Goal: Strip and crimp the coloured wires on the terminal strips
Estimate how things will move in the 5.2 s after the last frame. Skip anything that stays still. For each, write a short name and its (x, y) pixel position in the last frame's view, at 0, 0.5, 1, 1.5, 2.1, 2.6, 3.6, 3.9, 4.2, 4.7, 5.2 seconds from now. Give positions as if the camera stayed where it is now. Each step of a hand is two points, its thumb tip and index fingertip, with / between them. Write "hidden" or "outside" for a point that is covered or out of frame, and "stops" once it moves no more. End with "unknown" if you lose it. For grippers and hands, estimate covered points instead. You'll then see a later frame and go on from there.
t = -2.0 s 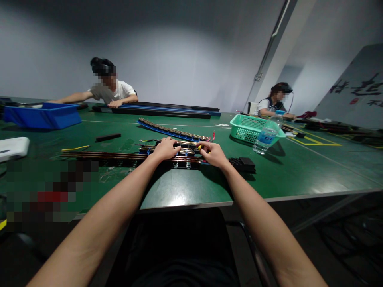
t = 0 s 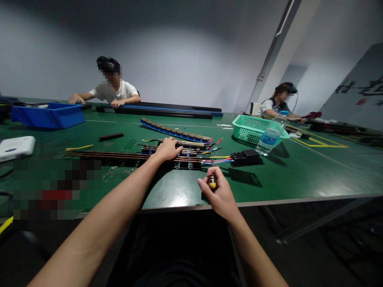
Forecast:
yellow-handled pliers: (212, 179) (218, 178) (197, 183) (194, 169) (206, 148) (191, 146) (204, 141) (225, 140) (219, 142) (190, 168) (219, 145)
left hand: (182, 147)/(179, 144) (182, 147)/(179, 144) (182, 147)/(179, 144) (182, 147)/(179, 144) (202, 155)/(203, 148) (190, 140)/(191, 140) (191, 142)/(194, 130) (184, 145)/(183, 143) (184, 147)/(181, 145) (185, 149)/(181, 151) (184, 148)/(181, 149)
right hand: (199, 181)/(206, 179) (226, 167)/(220, 172) (189, 190)/(195, 165) (198, 147)/(193, 152) (227, 129)/(214, 138) (187, 145)/(189, 138) (201, 136)/(199, 131) (227, 132)/(225, 131) (221, 138)/(220, 131) (186, 166)/(177, 163) (216, 138)/(215, 135)

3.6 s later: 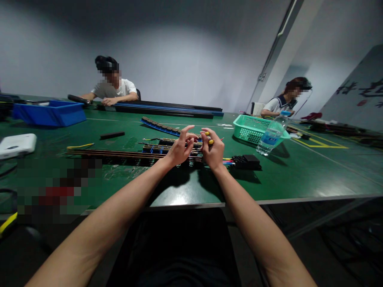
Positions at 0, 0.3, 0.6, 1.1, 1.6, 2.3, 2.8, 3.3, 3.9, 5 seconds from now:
yellow-handled pliers: (206, 140) (227, 140) (222, 142) (192, 167) (221, 144) (230, 139) (216, 142) (220, 139) (231, 177) (207, 180)
left hand: (193, 141)/(196, 129) (186, 144)/(184, 142) (186, 147)/(182, 144) (186, 148)/(183, 150) (186, 147)/(182, 148) (185, 148)/(182, 143) (185, 148)/(179, 143) (186, 147)/(178, 142) (184, 147)/(179, 143) (183, 149)/(183, 147)
right hand: (203, 135)/(201, 131) (230, 132)/(227, 130) (223, 137)/(222, 130) (187, 165)/(179, 162) (218, 138)/(217, 135) (230, 133)/(236, 126) (213, 138)/(214, 134) (216, 136)/(218, 132) (228, 183)/(239, 165) (199, 195)/(197, 181)

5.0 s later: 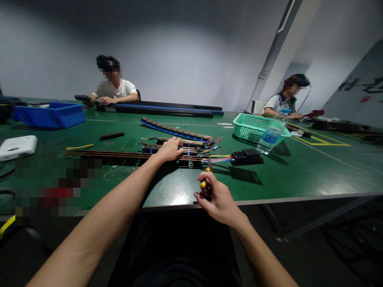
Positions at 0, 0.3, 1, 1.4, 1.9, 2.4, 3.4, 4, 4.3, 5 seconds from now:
yellow-handled pliers: (206, 179) (214, 175) (208, 185) (223, 147) (213, 146) (213, 149) (216, 146) (227, 139) (223, 133) (216, 140)
right hand: (197, 195)/(196, 181) (205, 169)/(209, 171) (195, 188)/(199, 176) (213, 143)/(216, 129) (207, 143)/(205, 137) (208, 144)/(207, 139) (209, 142)/(207, 140) (229, 131)/(227, 125) (223, 127)/(224, 121) (209, 135)/(209, 135)

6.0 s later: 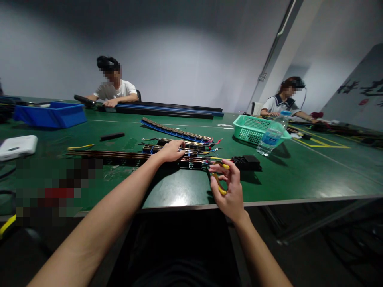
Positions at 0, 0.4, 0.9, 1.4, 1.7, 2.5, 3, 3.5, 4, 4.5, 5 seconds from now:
yellow-handled pliers: (219, 175) (216, 180) (209, 173) (213, 179) (220, 175) (218, 161) (224, 139) (209, 150) (216, 147) (223, 144) (226, 142)
right hand: (213, 179)/(223, 160) (210, 183)/(213, 167) (208, 190)/(192, 181) (201, 182)/(207, 178) (221, 160)/(222, 171) (204, 177)/(214, 140) (222, 133)/(221, 123) (202, 151)/(196, 141) (210, 141)/(208, 141) (231, 134)/(226, 134) (234, 131)/(227, 133)

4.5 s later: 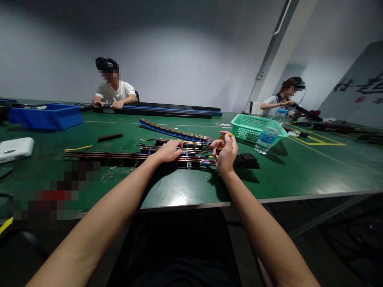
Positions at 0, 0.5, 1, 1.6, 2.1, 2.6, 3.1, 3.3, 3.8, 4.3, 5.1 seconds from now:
yellow-handled pliers: (220, 143) (223, 141) (193, 160) (222, 138) (210, 139) (213, 139) (215, 142) (211, 168) (225, 174) (208, 177) (210, 177)
right hand: (228, 133)/(222, 134) (230, 130)/(225, 132) (189, 164)/(184, 160) (227, 130)/(226, 125) (204, 140)/(204, 137) (209, 137)/(210, 136) (207, 147)/(211, 134) (205, 169)/(208, 155) (219, 184)/(225, 169) (199, 183)/(198, 170) (200, 174)/(204, 175)

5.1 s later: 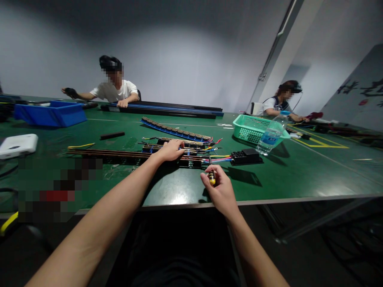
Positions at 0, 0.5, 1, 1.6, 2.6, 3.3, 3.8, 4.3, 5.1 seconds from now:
yellow-handled pliers: (212, 176) (218, 176) (212, 178) (218, 146) (215, 144) (217, 145) (221, 141) (212, 144) (196, 157)
right hand: (201, 173)/(206, 174) (223, 160)/(222, 173) (202, 176)/(205, 171) (210, 142)/(211, 132) (211, 141)/(207, 137) (213, 140)/(211, 138) (222, 136)/(220, 131) (211, 139)/(208, 134) (190, 159)/(187, 153)

